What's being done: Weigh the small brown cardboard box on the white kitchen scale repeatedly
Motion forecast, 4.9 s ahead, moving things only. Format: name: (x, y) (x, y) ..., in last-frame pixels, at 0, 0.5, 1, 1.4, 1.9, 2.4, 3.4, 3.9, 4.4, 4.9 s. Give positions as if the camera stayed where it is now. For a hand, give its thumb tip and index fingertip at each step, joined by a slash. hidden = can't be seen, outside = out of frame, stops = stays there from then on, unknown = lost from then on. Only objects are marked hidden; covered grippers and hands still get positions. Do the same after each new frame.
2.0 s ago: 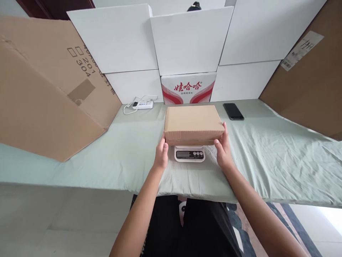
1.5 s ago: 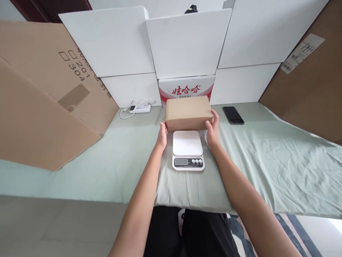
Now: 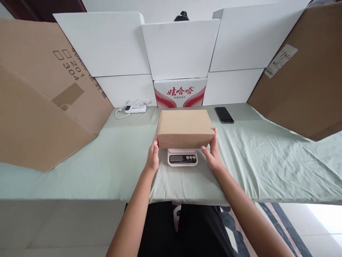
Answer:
small brown cardboard box: (185, 128) (184, 129) (184, 129) (185, 129) (182, 106) (182, 115) (183, 110) (184, 130) stops
left hand: (153, 144)/(163, 132) (155, 144)/(161, 133) (154, 145)/(161, 135) (155, 145)/(161, 134) (155, 116)/(161, 113) (154, 120)/(156, 118) unknown
right hand: (200, 146)/(212, 127) (200, 146)/(210, 128) (203, 145)/(210, 128) (204, 145)/(211, 128) (199, 118)/(204, 105) (204, 120)/(210, 111) (195, 121)/(205, 106) (200, 147)/(211, 128) (202, 145)/(211, 127) (211, 137)/(217, 126)

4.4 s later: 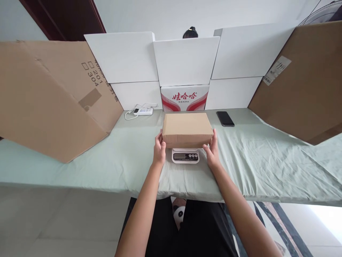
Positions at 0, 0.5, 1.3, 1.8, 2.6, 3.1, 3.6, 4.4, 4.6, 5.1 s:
small brown cardboard box: (187, 130) (187, 130) (187, 130) (185, 115) (185, 118) (184, 112) (187, 129) stops
left hand: (163, 141)/(162, 132) (161, 139)/(160, 129) (164, 139)/(167, 131) (160, 122)/(163, 117) (156, 122)/(150, 115) (164, 119)/(168, 116) (164, 138)/(169, 131) (162, 141)/(168, 133) (163, 141)/(169, 134) (159, 140)/(160, 130)
right hand: (204, 143)/(213, 128) (212, 137)/(218, 128) (214, 138)/(211, 128) (212, 126)/(211, 112) (213, 118)/(214, 113) (199, 121)/(204, 109) (205, 139)/(209, 125) (210, 139)/(214, 125) (209, 139)/(209, 125) (210, 139)/(214, 125)

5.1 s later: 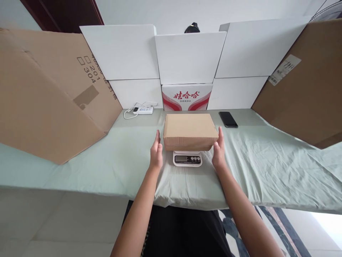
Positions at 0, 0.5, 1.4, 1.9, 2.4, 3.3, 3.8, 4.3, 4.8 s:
small brown cardboard box: (190, 132) (190, 132) (192, 108) (187, 119) (187, 118) (191, 131) (192, 131) (193, 122) (190, 117)
left hand: (160, 142)/(161, 130) (159, 142)/(160, 130) (164, 115)/(171, 112) (163, 120)/(168, 118) (165, 121)/(170, 119) (166, 144)/(171, 133) (162, 144)/(164, 131) (163, 134)/(169, 124) unknown
right hand: (214, 141)/(218, 126) (215, 141)/(216, 128) (211, 120)/(216, 106) (202, 122)/(206, 112) unknown

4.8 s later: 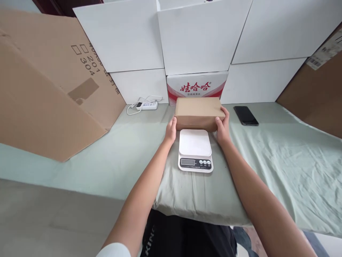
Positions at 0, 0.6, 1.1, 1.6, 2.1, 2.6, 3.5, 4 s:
small brown cardboard box: (199, 114) (198, 114) (197, 114) (197, 114) (199, 108) (204, 128) (200, 130) (201, 129)
right hand: (216, 118)/(220, 108) (218, 117)/(226, 108) (214, 121)/(217, 109) (214, 120)/(215, 109) (214, 121)/(223, 102) (222, 151)/(238, 127) (229, 146)/(240, 126) (231, 147)/(233, 127)

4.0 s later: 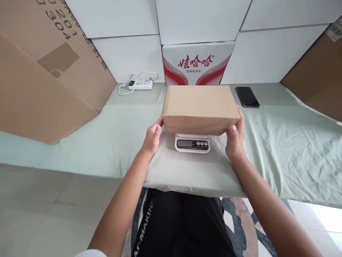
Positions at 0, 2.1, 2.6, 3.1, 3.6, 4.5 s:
small brown cardboard box: (200, 109) (197, 94) (196, 94) (196, 94) (197, 89) (201, 111)
left hand: (158, 125)/(170, 114) (160, 95)/(167, 92) (166, 96)/(173, 94) (170, 97)/(175, 96) (173, 97)/(175, 93) (169, 128)/(171, 113)
right hand: (230, 127)/(235, 106) (228, 98)/(237, 83) (222, 98)/(222, 88) (205, 105)/(217, 88) unknown

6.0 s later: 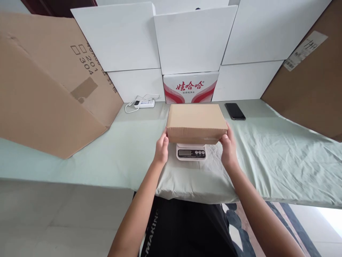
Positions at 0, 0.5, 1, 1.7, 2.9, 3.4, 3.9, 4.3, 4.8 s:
small brown cardboard box: (196, 124) (194, 108) (193, 110) (191, 110) (196, 125) stops
left hand: (165, 135)/(170, 124) (169, 113)/(176, 111) (165, 112)/(170, 111) (164, 112)/(170, 111) (165, 139)/(169, 128) (162, 138)/(163, 126) (165, 138)/(167, 125) stops
right hand: (224, 133)/(222, 120) (207, 115)/(213, 104) (213, 115)/(214, 110) (209, 116)/(208, 109) (214, 140)/(223, 122) (224, 137)/(230, 123) (224, 136)/(222, 124) (222, 136)/(216, 126) (223, 137)/(217, 127)

